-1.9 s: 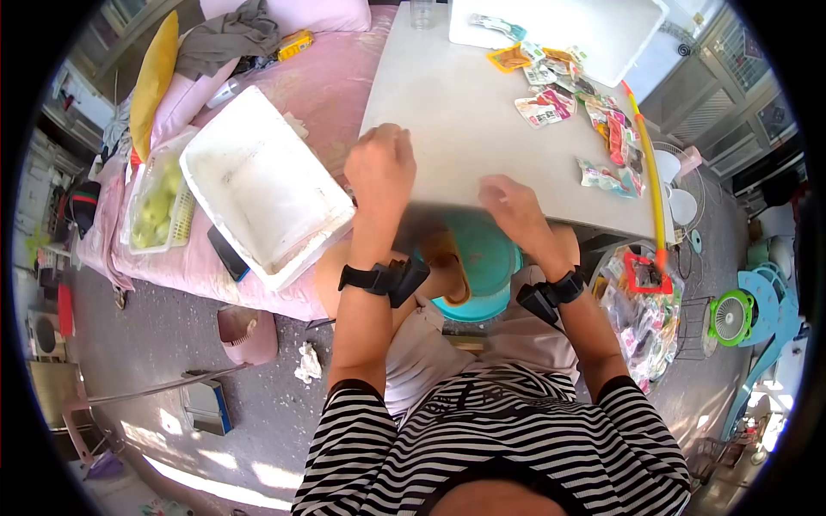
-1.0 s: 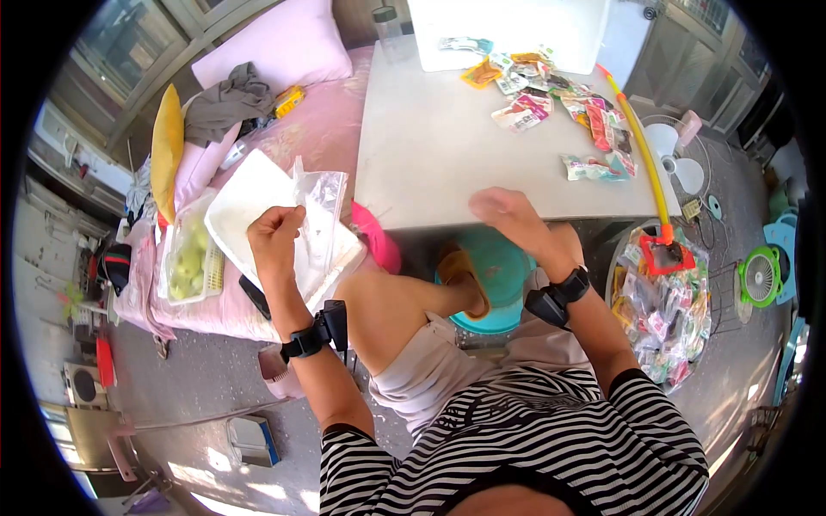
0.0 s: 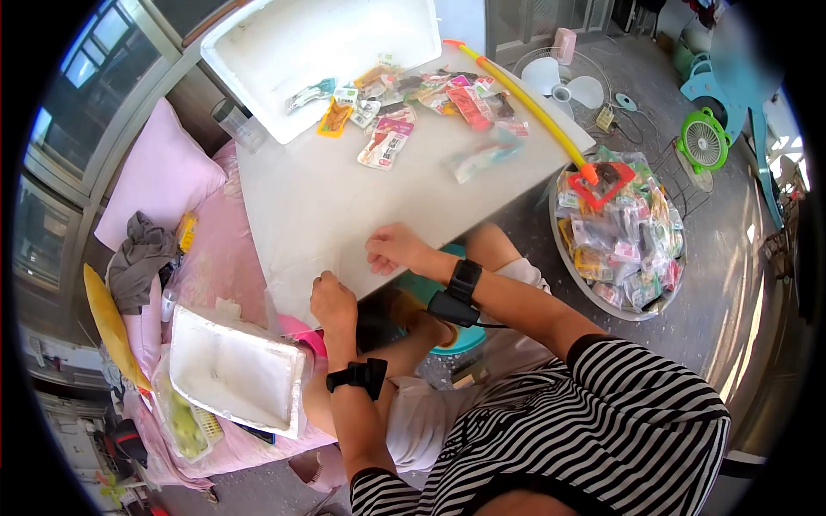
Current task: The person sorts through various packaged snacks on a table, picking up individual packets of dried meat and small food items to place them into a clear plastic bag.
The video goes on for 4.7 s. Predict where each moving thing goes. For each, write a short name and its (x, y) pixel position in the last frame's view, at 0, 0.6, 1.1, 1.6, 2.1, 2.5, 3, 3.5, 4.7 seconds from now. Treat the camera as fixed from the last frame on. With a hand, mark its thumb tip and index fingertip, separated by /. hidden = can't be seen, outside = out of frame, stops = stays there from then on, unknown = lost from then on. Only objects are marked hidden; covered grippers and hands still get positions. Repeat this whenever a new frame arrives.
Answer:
clear plastic zip bag: (316, 277) (337, 262) (334, 253) (334, 250) (336, 246) (339, 242) (335, 247) (335, 247) (355, 246)
pink and white snack packet: (386, 144) (386, 144) (386, 144) (386, 144) (386, 144) (383, 140) (389, 203) (409, 207) (369, 249)
left hand: (337, 283)/(330, 281) (379, 270)/(371, 271) (369, 264)/(371, 267) (340, 260)/(339, 262) (354, 278)/(355, 275) (362, 277)/(358, 278) (365, 275)/(358, 275) (364, 273)/(359, 275) (374, 272)/(373, 256)
right hand: (368, 245)/(367, 252) (366, 247)/(371, 255) (369, 244)/(376, 254) (371, 257)/(379, 261) (378, 243)/(380, 232) (373, 167)/(377, 142) (385, 190)/(387, 158) (409, 196)/(421, 198) (398, 250)/(396, 252)

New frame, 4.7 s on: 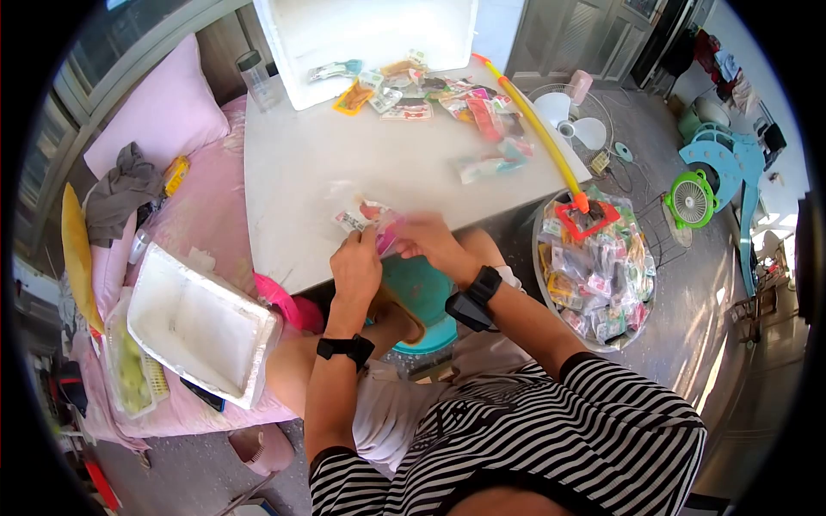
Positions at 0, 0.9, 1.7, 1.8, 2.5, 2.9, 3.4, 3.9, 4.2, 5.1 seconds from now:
clear plastic zip bag: (355, 217) (339, 209) (337, 209) (337, 208) (337, 211) (338, 211) (334, 213) (322, 215) (312, 218) (303, 220)
pink and white snack packet: (368, 223) (338, 209) (337, 210) (337, 211) (336, 213) (335, 211) (331, 205) (320, 206) (315, 208) (309, 205)
pink and white snack packet: (408, 111) (408, 111) (408, 197) (409, 196) (431, 223) (401, 240) (332, 218) (310, 223) (300, 222) (294, 221)
left hand: (368, 246)/(371, 230) (363, 242)/(361, 245) (360, 245)/(357, 247) (361, 245)/(358, 249) (358, 239)/(354, 245) (359, 239)/(353, 239) (352, 235)/(349, 224) (350, 237)/(348, 222) (339, 238)/(336, 229) (220, 331)/(208, 329)
right hand: (396, 229)/(393, 232) (441, 127)/(448, 124) (408, 175)/(423, 160) (408, 176)/(425, 164) (450, 208)/(449, 210) (419, 227)/(417, 227) (368, 218)/(363, 217) (331, 214)/(326, 218) (316, 217)/(308, 210) (377, 216)/(377, 216)

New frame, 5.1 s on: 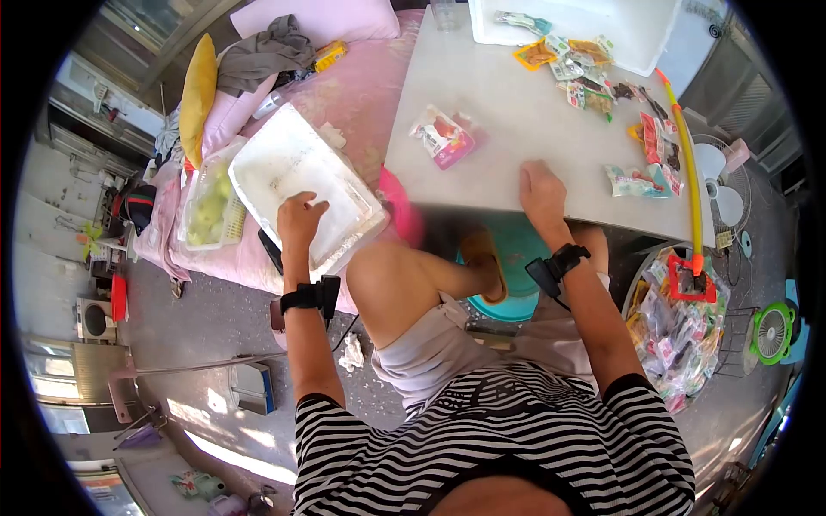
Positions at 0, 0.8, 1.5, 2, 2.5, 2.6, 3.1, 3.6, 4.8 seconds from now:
clear plastic zip bag: hidden (320, 210) (450, 153) (528, 171) (535, 159) (529, 157) (542, 149) (536, 161) (526, 169)
teal and white snack packet: (639, 183) (639, 183) (639, 183) (639, 183) (639, 183) (639, 183) (639, 183) (639, 183) (570, 233)
left hand: (325, 205)/(313, 199) (337, 228)/(331, 230) (464, 164)/(454, 167) (535, 203)/(530, 191) (526, 199)/(519, 196) (514, 183)/(510, 183) (526, 196)/(532, 192) (521, 200)/(521, 200) (522, 201)/(526, 195)
right hand: (526, 170)/(526, 171) (528, 173)/(529, 173) (528, 177)/(514, 189) (542, 170)/(540, 181) (535, 177)/(542, 194) (534, 184)/(544, 200) (569, 184)/(572, 178) (599, 194)/(605, 172) (603, 249)/(590, 249)

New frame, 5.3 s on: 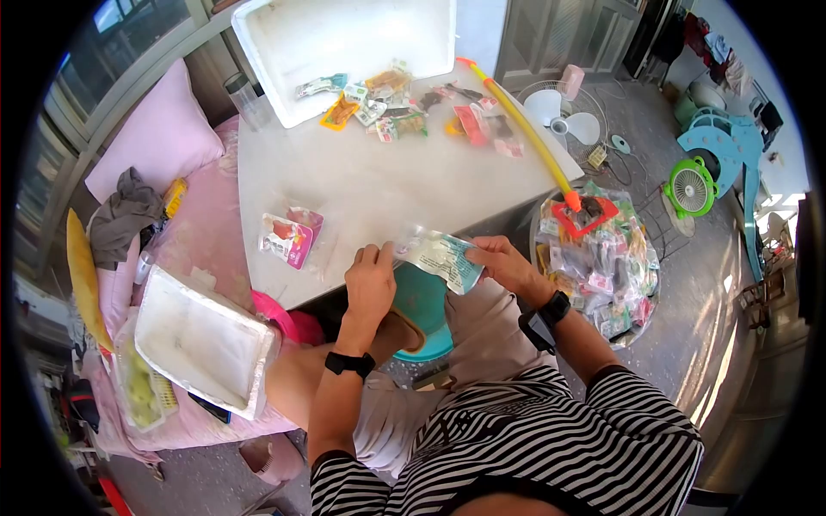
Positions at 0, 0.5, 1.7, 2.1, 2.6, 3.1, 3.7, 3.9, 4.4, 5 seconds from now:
clear plastic zip bag: (365, 226) (354, 223) (375, 216) (363, 198) (353, 199) (352, 198) (355, 202) (355, 199) (347, 200) (352, 204)
teal and white snack packet: (439, 257) (393, 233) (379, 213) (363, 195) (350, 196) (349, 196) (351, 199) (350, 196) (343, 195) (351, 201)
teal and white snack packet: (321, 85) (321, 85) (321, 85) (321, 85) (321, 85) (321, 85) (311, 87) (308, 70) (421, 216) (429, 238)
left hand: (385, 262)/(389, 246) (372, 250)/(375, 235) (376, 250)/(379, 236) (375, 248)/(378, 232) (379, 250)/(379, 232) (380, 250)/(380, 224) (384, 253)/(379, 225) (383, 252)/(378, 225) (371, 242)/(373, 230) (377, 238)/(378, 229)
right hand: (469, 252)/(457, 256) (425, 238)/(420, 239) (417, 217)/(412, 226) (406, 211)/(395, 209) (407, 168)/(413, 181) (329, 88)/(338, 73) (325, 86)/(327, 87) (323, 67)/(325, 71) (449, 202)/(448, 214) (455, 227)/(452, 237)

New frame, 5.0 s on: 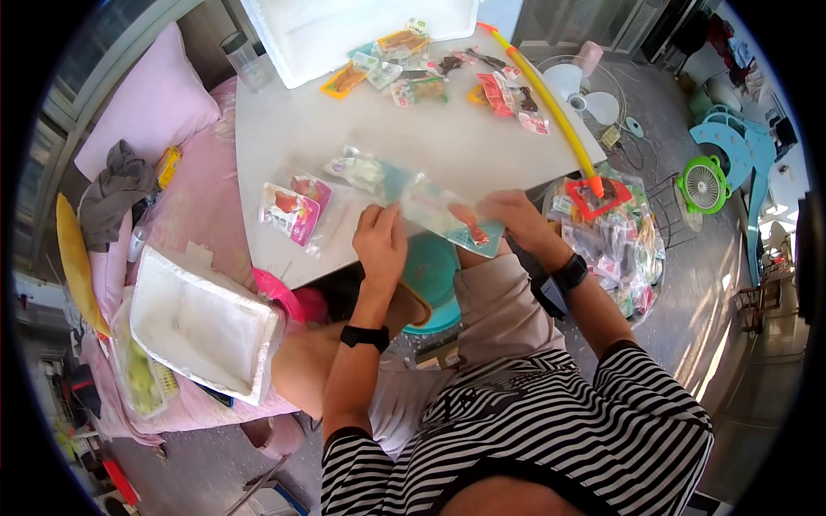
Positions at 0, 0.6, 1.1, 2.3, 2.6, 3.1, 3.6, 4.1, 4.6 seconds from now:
clear plastic zip bag: (368, 177) (359, 181) (347, 180) (349, 184) (350, 190) (348, 193) (352, 193) (354, 188) (359, 183)
teal and white snack packet: (452, 217) (360, 180) (346, 182) (347, 185) (347, 187) (340, 186) hidden hidden hidden
teal and white snack packet: (376, 67) (376, 67) (376, 67) (429, 130) (452, 228) (435, 233) (369, 194) (357, 186) (361, 179)
left hand: (395, 215)/(397, 205) (394, 217)/(395, 207) (387, 217)/(382, 199) (382, 214)/(379, 199) (378, 214)/(377, 202) (378, 214)/(375, 200) (386, 224)/(386, 205) (384, 220)/(386, 200) (392, 224)/(385, 202)
right hand: (483, 209)/(478, 218) (411, 194)/(404, 199) (417, 175)/(424, 187) (471, 132)/(474, 131) (497, 214)/(496, 210) (474, 219)/(471, 216) (412, 190)/(412, 188) (398, 200)/(398, 214) (433, 175)/(428, 183)

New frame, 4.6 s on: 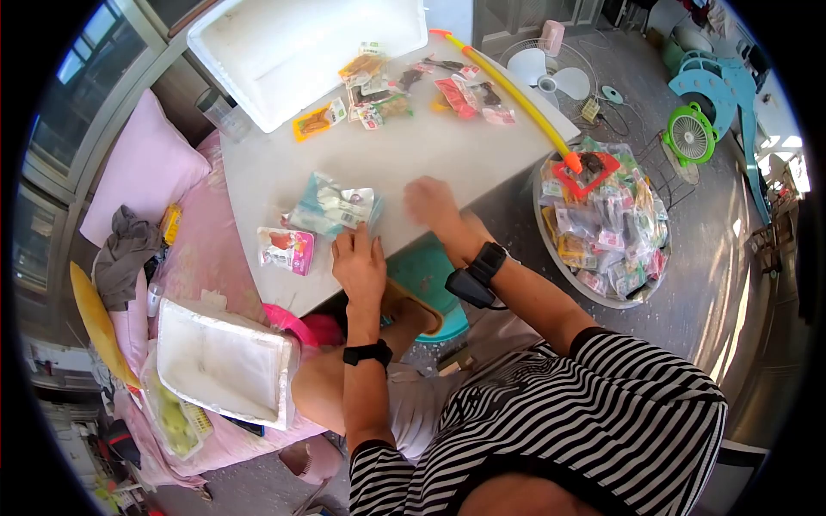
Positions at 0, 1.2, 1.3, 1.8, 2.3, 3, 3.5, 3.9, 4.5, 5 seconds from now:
clear plastic zip bag: (336, 210) (519, 308) (565, 278) (667, 192) (645, 191) hidden hidden hidden hidden hidden
teal and white snack packet: hidden (501, 302) (538, 271) hidden hidden hidden hidden hidden hidden hidden
teal and white snack packet: (338, 206) (516, 301) (561, 269) hidden hidden hidden hidden hidden hidden hidden
clear plastic zip bag: hidden hidden hidden hidden hidden (247, 369) (204, 336) (324, 208) (336, 212) (348, 206)
left hand: (377, 241)/(365, 223) (401, 265)/(400, 248) (384, 257)/(381, 241) (390, 251)/(390, 242) (340, 264)/(340, 251) (265, 379)/(257, 378) (212, 349)/(212, 348) (330, 234)/(329, 233) (378, 238)/(368, 239) (373, 239)/(371, 239)
right hand: (406, 188)/(404, 197) (515, 265)/(517, 271) (564, 242)/(560, 256) (650, 203)/(644, 208) (570, 199)/(563, 203) (521, 221)/(514, 223) (487, 216)/(478, 218) (378, 200)/(372, 214) (367, 209)/(380, 218) (386, 195)/(405, 199)

